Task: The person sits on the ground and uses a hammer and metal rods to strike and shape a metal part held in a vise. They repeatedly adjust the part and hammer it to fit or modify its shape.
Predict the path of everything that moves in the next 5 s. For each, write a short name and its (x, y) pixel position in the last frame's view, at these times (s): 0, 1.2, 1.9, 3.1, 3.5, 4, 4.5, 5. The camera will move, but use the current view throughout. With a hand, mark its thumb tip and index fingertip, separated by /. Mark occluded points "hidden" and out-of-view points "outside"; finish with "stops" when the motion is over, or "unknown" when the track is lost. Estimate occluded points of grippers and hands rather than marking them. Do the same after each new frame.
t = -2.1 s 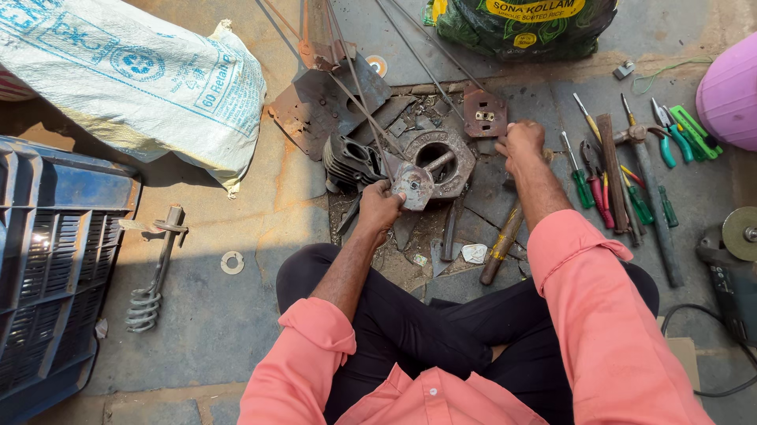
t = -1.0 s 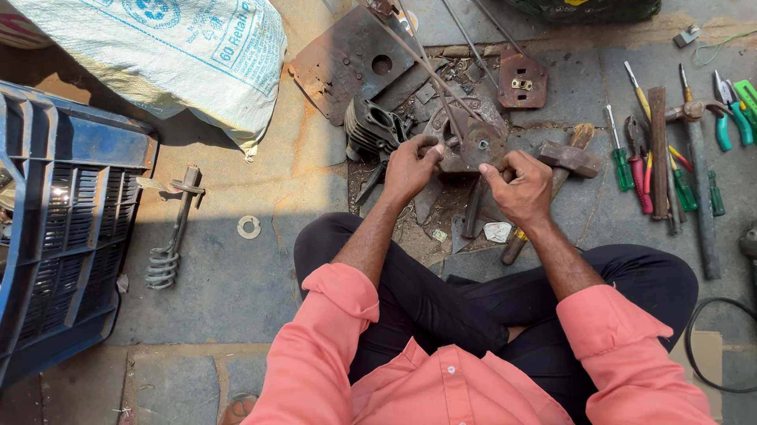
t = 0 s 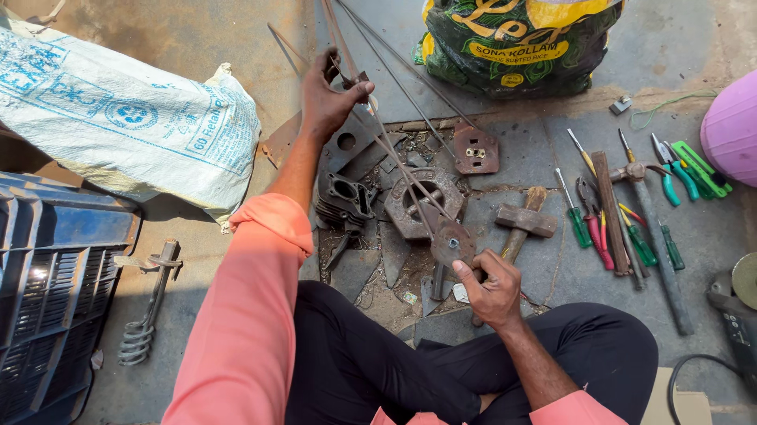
silvery metal bracket with two long rods: (452, 242) (438, 238) (424, 229) (423, 232) (421, 229) (423, 225) (429, 223) (430, 226)
rusty angular bracket with two long rods: (358, 90) (393, 122) (393, 122) hidden hidden hidden hidden hidden
left hand: (374, 91)/(333, 48) (383, 241)/(372, 227) (407, 252)/(387, 250) (398, 232)/(383, 244) (406, 245)/(397, 244) (406, 234)/(398, 232) (413, 232)/(404, 234) (414, 237)/(406, 238)
right hand: (457, 264)/(470, 277) (453, 268)/(449, 263) (429, 255)/(449, 261) (437, 247)/(445, 259) (430, 244)/(436, 254) (429, 240)/(436, 251) (436, 239)/(443, 249) (439, 243)/(443, 254)

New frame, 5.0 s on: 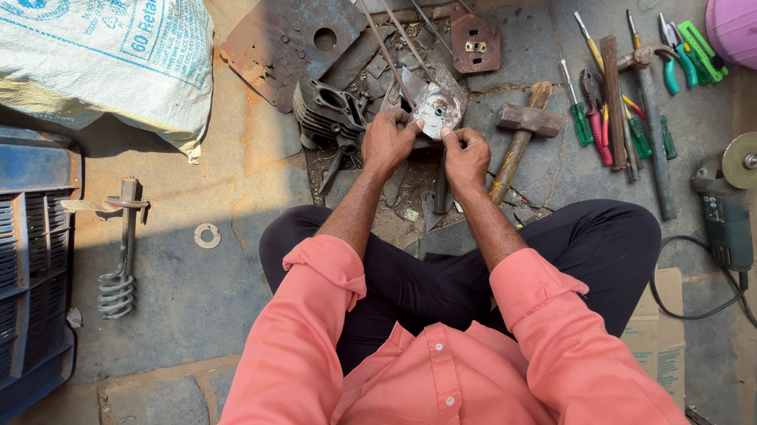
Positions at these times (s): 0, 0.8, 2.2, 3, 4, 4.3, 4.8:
silvery metal bracket with two long rods: (436, 110) (425, 101) (421, 92) (411, 84) (417, 89) stops
dark steel chisel: (440, 189) (440, 189) (440, 189) (440, 189) (471, 181) (501, 172) (443, 72)
left hand: (421, 123)/(409, 126) (406, 110)/(399, 112) (405, 107)/(395, 111) (393, 101)/(384, 108) (419, 102)/(385, 72) (441, 118)/(402, 66) (439, 125)/(403, 67)
right hand: (446, 129)/(450, 142) (433, 122)/(437, 134) (429, 115)/(448, 110) (422, 125)/(444, 120) (473, 198)/(490, 186) (503, 176)/(517, 161) (455, 68)/(464, 50)

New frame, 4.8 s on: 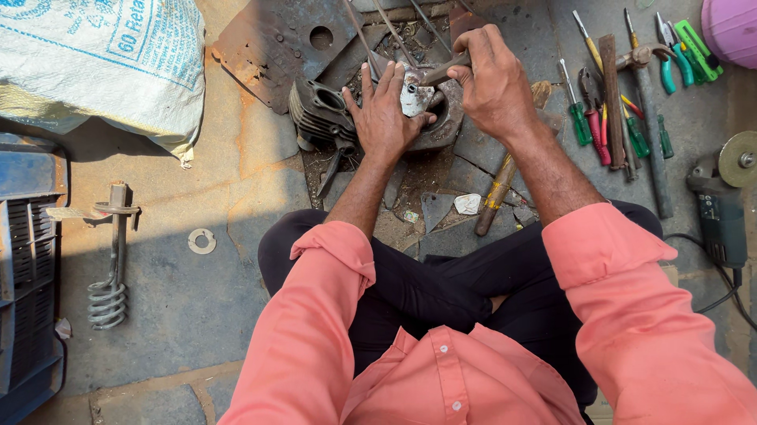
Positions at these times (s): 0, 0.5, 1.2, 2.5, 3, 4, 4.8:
silvery metal bracket with two long rods: (413, 92) (431, 85) (416, 95) stops
sledgehammer with yellow-marked wooden handle: (509, 163) (509, 163) (522, 142) (569, 96) (523, 63) (512, 173) (675, 75)
dark steel chisel: (442, 72) (433, 60) (412, 40) (434, 54) (425, 64) (399, 44) (422, 75)
left hand: (435, 124)/(398, 65) (434, 88)/(433, 55) (419, 69)/(415, 47) (429, 83)/(432, 58) (421, 88)/(429, 60) (411, 62)/(399, 34) (422, 92)/(422, 66)
right hand: (452, 67)/(462, 49) (435, 64)/(432, 30) (518, 151)/(539, 132) (539, 157)/(566, 112) (507, 114)/(536, 20) (499, 216)/(525, 167) (571, 145)/(691, 77)

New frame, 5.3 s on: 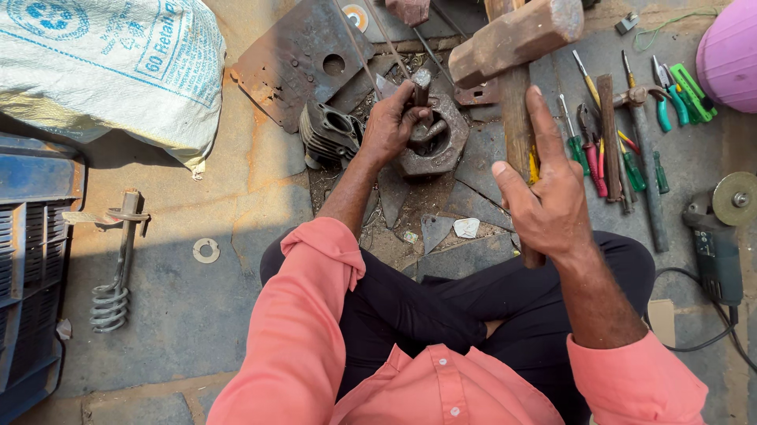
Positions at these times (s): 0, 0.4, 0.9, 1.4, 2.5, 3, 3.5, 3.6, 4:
silvery metal bracket with two long rods: (414, 118) (414, 118) (414, 118) (414, 118) (414, 118) (414, 118) (412, 115) (423, 124) (428, 127)
sledgehammer with yellow-marked wooden handle: (517, 100) (471, 100) (518, 175) (503, 192) (495, 203) (485, 201) stops
dark steel chisel: (420, 91) (415, 94) (385, 68) (383, 65) (385, 62) (384, 64) (387, 62) (400, 72) (401, 70)
left hand: (422, 108)/(419, 92) (421, 106)/(423, 84) (399, 82)/(391, 62) (398, 83)/(391, 62) (398, 79)/(384, 59) (400, 79)/(388, 62) (403, 79)/(391, 62) (413, 84)/(402, 68) (415, 86)/(403, 64)
right hand: (503, 168)/(541, 92) (469, 155)/(494, 85) (502, 215)/(530, 167) (492, 231)/(517, 188) (475, 222)/(476, 219) (443, 184)/(452, 168) (417, 138)/(417, 150) (423, 144)/(423, 156) (428, 148)/(426, 160)

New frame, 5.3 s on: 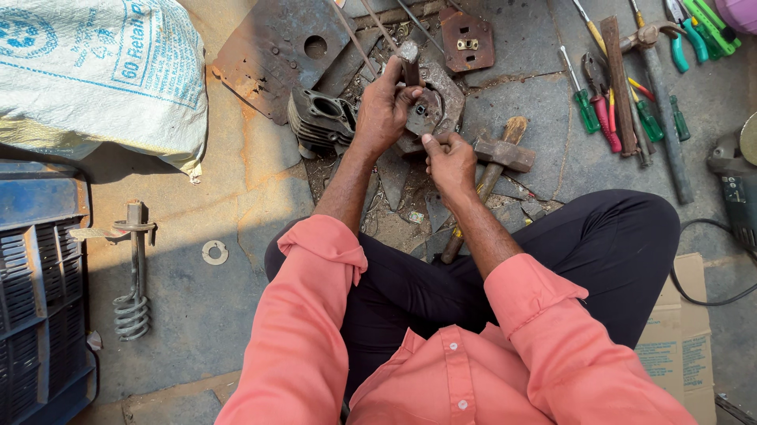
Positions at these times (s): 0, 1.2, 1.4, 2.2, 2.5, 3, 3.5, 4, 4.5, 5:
silvery metal bracket with two long rods: (422, 112) (421, 115) (421, 115) (421, 115) (421, 115) (419, 113) (411, 113) (404, 141) (399, 138) (400, 185)
sledgehammer with yellow-marked wooden handle: (491, 179) (550, 81) (495, 87) (532, 140) (526, 163) (501, 165) (495, 173) stops
dark steel chisel: (409, 66) (434, 79) (425, 84) (392, 50) (471, 182) (432, 193) stops
left hand: (416, 85)/(410, 67) (409, 99)/(431, 70) (409, 100)/(431, 72) (412, 73)/(400, 63) (457, 196)/(451, 186) (419, 123)/(389, 135) (401, 113)/(408, 119) (402, 128)/(415, 138) (337, 102)/(360, 91) (355, 102)/(362, 90)
right hand: (428, 139)/(433, 143) (508, 146)/(526, 99) (479, 133)/(490, 93) (518, 157)/(519, 145) (514, 170)/(517, 167) (487, 186)/(509, 176) (481, 146)/(485, 138) (412, 111)/(390, 121) (420, 120)/(406, 106) (419, 176)/(410, 151)

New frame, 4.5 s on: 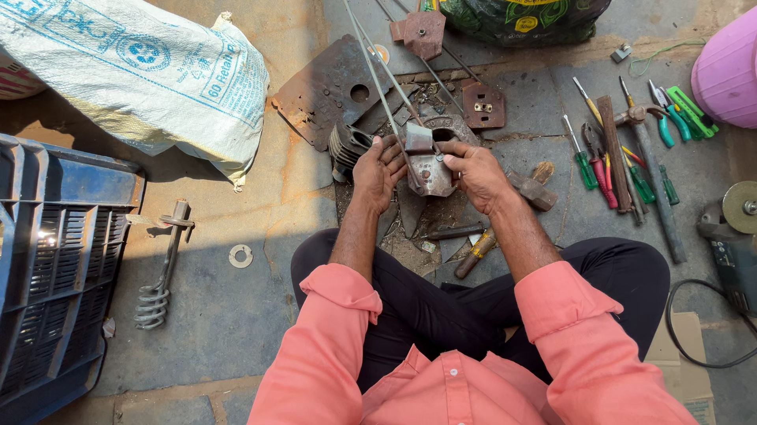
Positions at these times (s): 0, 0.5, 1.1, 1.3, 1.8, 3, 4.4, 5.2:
silvery metal bracket with two long rods: (427, 169) (425, 207) (398, 205) (402, 193) outside (270, 18) stops
rusty angular bracket with two long rods: (420, 33) (420, 33) (420, 33) (420, 33) (420, 33) (420, 33) (438, 131) (451, 150)
left hand: (377, 139)/(395, 135) (393, 139)/(400, 131) (366, 140)/(359, 131) (377, 136)/(365, 121) outside (314, 107)/(311, 102) (390, 113)/(388, 117) (411, 151)/(403, 144)
right hand: (445, 156)/(434, 146) (441, 201)/(434, 182) (454, 237)/(453, 227) (453, 238)/(452, 228) (458, 235)/(459, 226) (480, 189)/(485, 177) (451, 159)/(443, 147) (456, 165)/(472, 175)

